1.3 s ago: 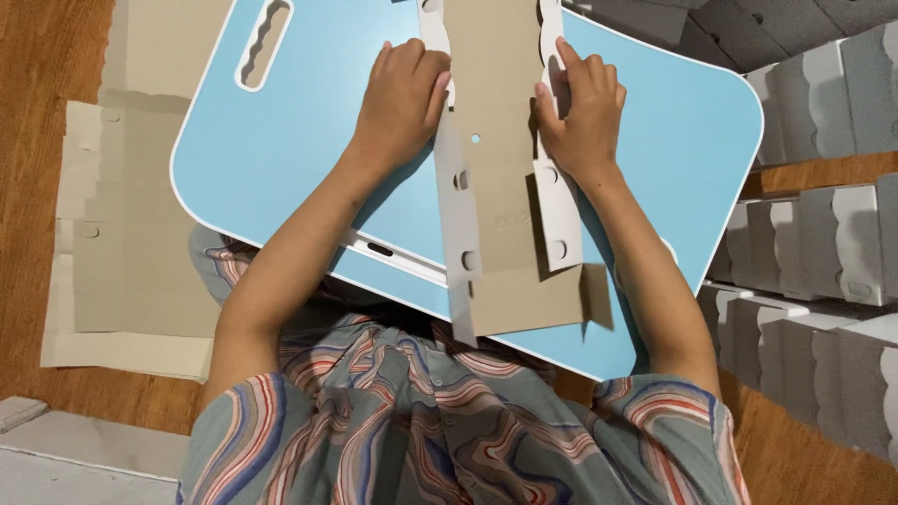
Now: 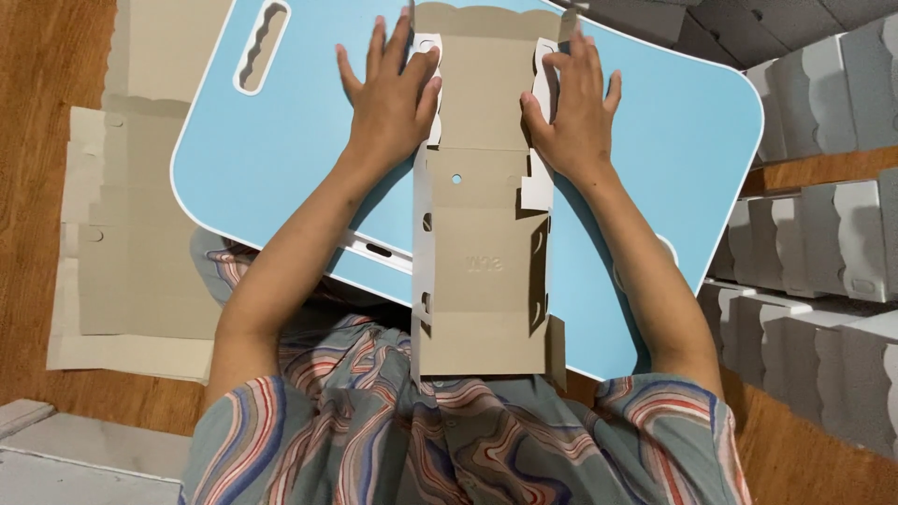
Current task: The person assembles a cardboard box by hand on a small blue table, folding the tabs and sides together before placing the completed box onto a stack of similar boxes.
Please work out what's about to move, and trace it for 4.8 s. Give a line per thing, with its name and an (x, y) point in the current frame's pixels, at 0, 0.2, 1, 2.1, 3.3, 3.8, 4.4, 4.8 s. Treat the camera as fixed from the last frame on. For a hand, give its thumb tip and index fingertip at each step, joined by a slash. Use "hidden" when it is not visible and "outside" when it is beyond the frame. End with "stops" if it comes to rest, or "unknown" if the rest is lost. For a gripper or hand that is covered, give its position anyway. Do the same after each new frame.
brown and white cardboard box blank: (487, 189) (487, 192) (498, 204) (527, 211) (533, 215) (498, 173) (499, 167) (500, 161)
left hand: (429, 78)/(436, 64) (434, 80)/(425, 23) (420, 76)/(421, 23) (426, 82)/(443, 67) (441, 93)/(459, 44) (475, 125)/(490, 71) (428, 123)/(480, 106) (388, 75)/(470, 76)
right hand: (528, 98)/(542, 70) (530, 101)/(542, 47) (571, 106)/(557, 24) (600, 67)/(562, 50) (537, 59)/(520, 57) (605, 17)/(610, 17) (499, 164)/(520, 58) (547, 120)/(517, 94)

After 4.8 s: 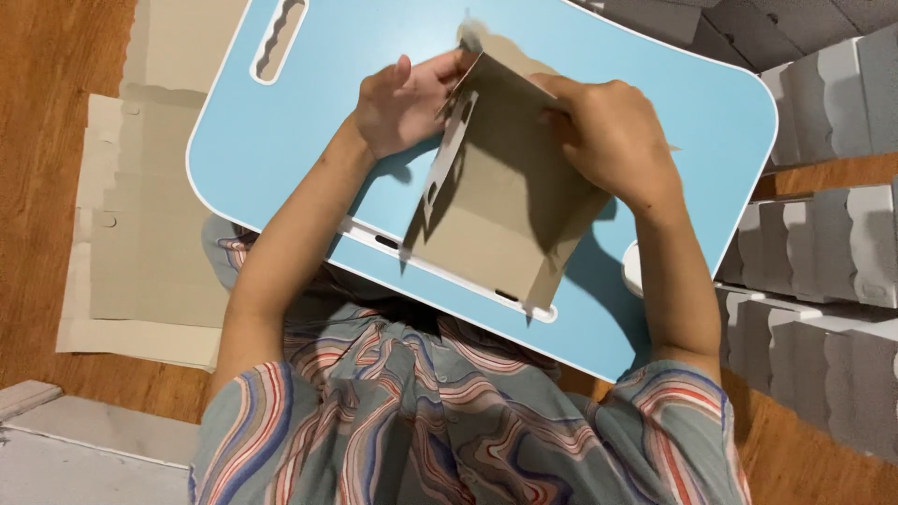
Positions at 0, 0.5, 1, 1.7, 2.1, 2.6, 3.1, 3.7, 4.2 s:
brown and white cardboard box blank: (512, 154) (548, 73) (486, 149) (496, 127) (495, 110) (500, 115) (502, 95) (485, 93) (479, 99)
left hand: (405, 63)/(485, 69) (372, 35)/(447, 33) (408, 86)/(477, 70) (425, 36)/(460, 46) (421, 33)/(447, 20) (422, 91)/(450, 9) (411, 163)/(440, 141) (403, 148)/(391, 115) (457, 171)/(447, 106)
right hand: (561, 115)/(531, 89) (684, 42)/(717, 87) (535, 133)/(544, 22) (482, 248)/(481, 162) (450, 270)/(458, 185) (466, 277)/(460, 190) (492, 217)/(483, 198) (512, 143)/(557, 156) (462, 145)/(461, 93)

